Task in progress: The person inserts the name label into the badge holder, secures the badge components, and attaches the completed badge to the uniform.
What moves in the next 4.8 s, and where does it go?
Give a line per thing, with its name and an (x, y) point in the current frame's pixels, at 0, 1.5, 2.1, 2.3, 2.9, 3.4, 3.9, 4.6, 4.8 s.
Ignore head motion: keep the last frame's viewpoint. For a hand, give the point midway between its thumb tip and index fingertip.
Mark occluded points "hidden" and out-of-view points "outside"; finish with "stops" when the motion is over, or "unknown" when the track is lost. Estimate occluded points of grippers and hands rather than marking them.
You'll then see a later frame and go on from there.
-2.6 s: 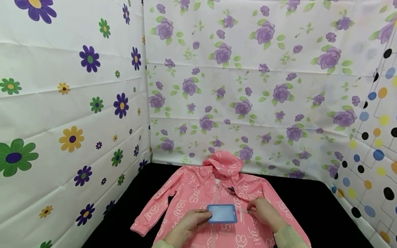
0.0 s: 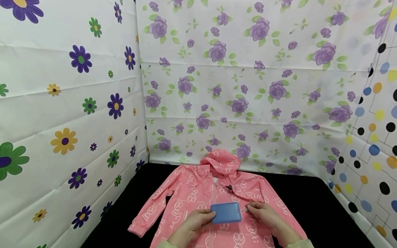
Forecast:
blue badge holder: (226, 213) (230, 213) (231, 216) (227, 219) (222, 223) (219, 221) (216, 223) stops
metal badge clip with clear strap: (247, 209) (236, 198) (234, 200) (235, 201) (233, 202) (230, 204) (230, 203) (228, 202) (226, 200)
left hand: (213, 211) (222, 196) (226, 200) (226, 202) (226, 205) (224, 206) stops
right hand: (242, 203) (233, 193) (231, 194) (232, 194) (230, 195) (227, 198) (226, 197) stops

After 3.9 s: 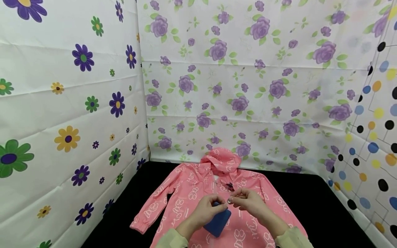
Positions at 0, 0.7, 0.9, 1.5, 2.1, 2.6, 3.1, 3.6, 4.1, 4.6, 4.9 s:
blue badge holder: (217, 220) (217, 221) (218, 221) (218, 222) (220, 220) (222, 218) (224, 221) (228, 222) (216, 224) stops
metal badge clip with clear strap: (230, 200) (228, 199) (227, 197) (225, 196) (230, 194) (227, 194) (227, 196) (227, 197) (223, 198) stops
left hand: (224, 203) (222, 204) (222, 204) (222, 204) (225, 201) (223, 186) (225, 186) (224, 189) (220, 193) stops

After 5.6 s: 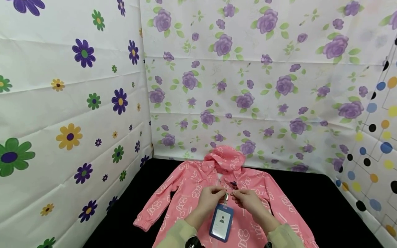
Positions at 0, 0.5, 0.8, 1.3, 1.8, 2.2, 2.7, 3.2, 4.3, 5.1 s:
blue badge holder: (221, 223) (223, 220) (225, 218) (226, 218) (230, 219) (232, 217) (234, 216) stops
metal badge clip with clear strap: (226, 196) (226, 195) (228, 195) (228, 196) (232, 197) (234, 196) stops
right hand: (230, 191) (238, 186) (237, 185) (236, 184) (236, 184) (235, 184) (235, 184) (234, 186) (236, 185) (235, 189)

